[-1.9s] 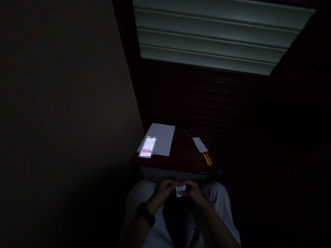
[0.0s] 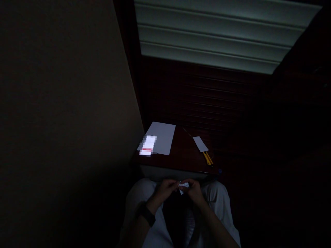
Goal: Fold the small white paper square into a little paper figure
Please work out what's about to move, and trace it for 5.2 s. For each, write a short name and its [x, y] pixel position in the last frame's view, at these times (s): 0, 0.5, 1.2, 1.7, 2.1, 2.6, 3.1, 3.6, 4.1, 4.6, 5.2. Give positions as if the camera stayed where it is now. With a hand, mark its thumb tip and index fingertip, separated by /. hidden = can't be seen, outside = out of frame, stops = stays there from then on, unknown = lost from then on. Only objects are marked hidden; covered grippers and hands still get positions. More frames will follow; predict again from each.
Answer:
right hand: [180, 187]/[182, 184] [180, 187]/[182, 184] [180, 188]/[183, 187] [181, 187]/[188, 184] [180, 188]/[187, 185] [179, 194]/[182, 176] [179, 195]/[180, 181] [180, 189]/[182, 179] [181, 188]/[182, 180] [183, 184]/[184, 188] [183, 183]/[184, 188]

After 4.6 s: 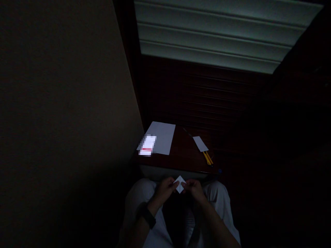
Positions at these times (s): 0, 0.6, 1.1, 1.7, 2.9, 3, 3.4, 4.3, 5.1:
small folded white paper square: [180, 184] [180, 188] [176, 183] [175, 183] [179, 151] [180, 147] [182, 141] stops
left hand: [178, 181]/[177, 186] [180, 183]/[179, 189] [177, 181]/[177, 182] [176, 181]/[175, 179] [181, 150]/[180, 148] [181, 147]/[180, 144] [183, 142]/[184, 139] stops
right hand: [183, 183]/[184, 187] [183, 183]/[184, 188] [183, 184]/[182, 182] [181, 188]/[180, 183] [184, 154]/[183, 152] [185, 150]/[183, 148] [187, 141]/[184, 141] [188, 141]/[186, 141] [187, 140]/[187, 141]

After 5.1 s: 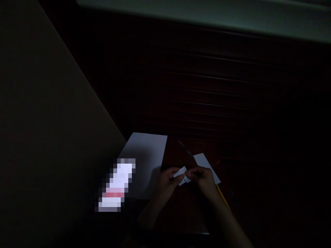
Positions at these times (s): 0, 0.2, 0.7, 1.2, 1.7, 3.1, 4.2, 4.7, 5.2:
small folded white paper square: [182, 176] [182, 176] [181, 177] [179, 175] [180, 175] [180, 179] [180, 184] stops
left hand: [184, 175]/[184, 171] [184, 175]/[184, 170] [185, 177]/[182, 174] [182, 175]/[177, 172] [182, 175]/[176, 172] [182, 179]/[175, 174] [184, 185]/[180, 173] [186, 185]/[182, 175] [183, 181]/[181, 173]
right hand: [187, 173]/[187, 174] [190, 172]/[189, 173] [189, 173]/[189, 175] [188, 171]/[187, 173] [189, 169]/[187, 172] [187, 173]/[189, 167] [185, 180]/[186, 169] [186, 178]/[186, 173] [187, 177]/[185, 174]

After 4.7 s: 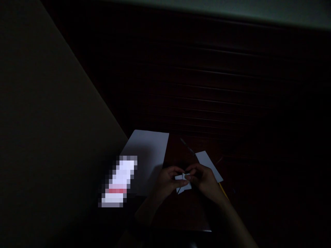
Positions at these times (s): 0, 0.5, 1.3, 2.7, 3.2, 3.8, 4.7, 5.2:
small folded white paper square: [183, 183] [181, 181] [181, 178] [184, 188] [184, 186] [183, 187] [179, 178] [178, 177]
left hand: [187, 182]/[184, 173] [185, 178]/[182, 171] [184, 179]/[181, 169] [185, 189]/[186, 177] [187, 184]/[187, 181] [188, 180]/[188, 183] [183, 173]/[181, 172] [182, 171]/[182, 173]
right hand: [188, 176]/[187, 171] [188, 175]/[187, 172] [189, 176]/[187, 169] [192, 190]/[190, 190] [193, 188]/[191, 190] [197, 188]/[191, 192] [191, 174]/[189, 175] [187, 171]/[186, 174]

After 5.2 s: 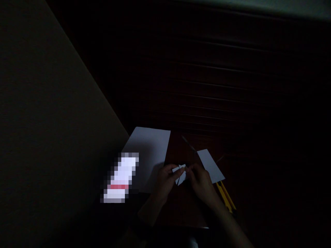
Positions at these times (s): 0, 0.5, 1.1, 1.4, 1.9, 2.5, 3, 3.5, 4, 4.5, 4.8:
small folded white paper square: [179, 174] [180, 177] [181, 175] [182, 176] [183, 177] [185, 177] [187, 175] [188, 177] [186, 184] [182, 177] [179, 175]
left hand: [184, 169]/[183, 170] [186, 173]/[184, 173] [185, 172]/[182, 171] [185, 171]/[183, 171] [186, 173]/[184, 170] [181, 169]/[183, 170] [182, 169]/[185, 169] [184, 171]/[185, 172] [189, 175]/[187, 175] [183, 168]/[181, 168] [180, 166]/[180, 164]
right hand: [189, 169]/[187, 172] [190, 170]/[189, 174] [191, 166]/[187, 171] [188, 169]/[186, 171] [189, 169]/[188, 174] [185, 172]/[186, 173] [187, 172]/[187, 174] [187, 173]/[188, 175] [187, 179]/[184, 179] [184, 180]/[186, 168] [183, 179]/[185, 168]

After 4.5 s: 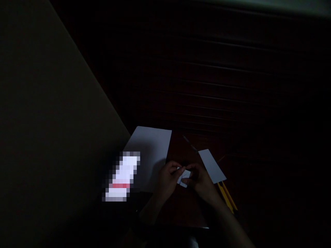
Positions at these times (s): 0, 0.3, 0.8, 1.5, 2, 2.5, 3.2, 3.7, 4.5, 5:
small folded white paper square: [183, 177] [180, 175] [179, 173] [180, 170] [180, 171] stops
left hand: [184, 168]/[182, 167] [181, 166]/[181, 163] [180, 165]/[180, 160] [182, 166]/[179, 159] [183, 168]/[180, 162] [184, 168]/[181, 162] [187, 171]/[183, 166] [188, 176]/[183, 167] [189, 175]/[184, 168] [188, 175]/[182, 166]
right hand: [185, 180]/[187, 168] [184, 179]/[186, 167] [184, 178]/[187, 165] [186, 180]/[185, 168] [189, 177]/[185, 173] [190, 173]/[186, 173] [193, 171]/[191, 173] stops

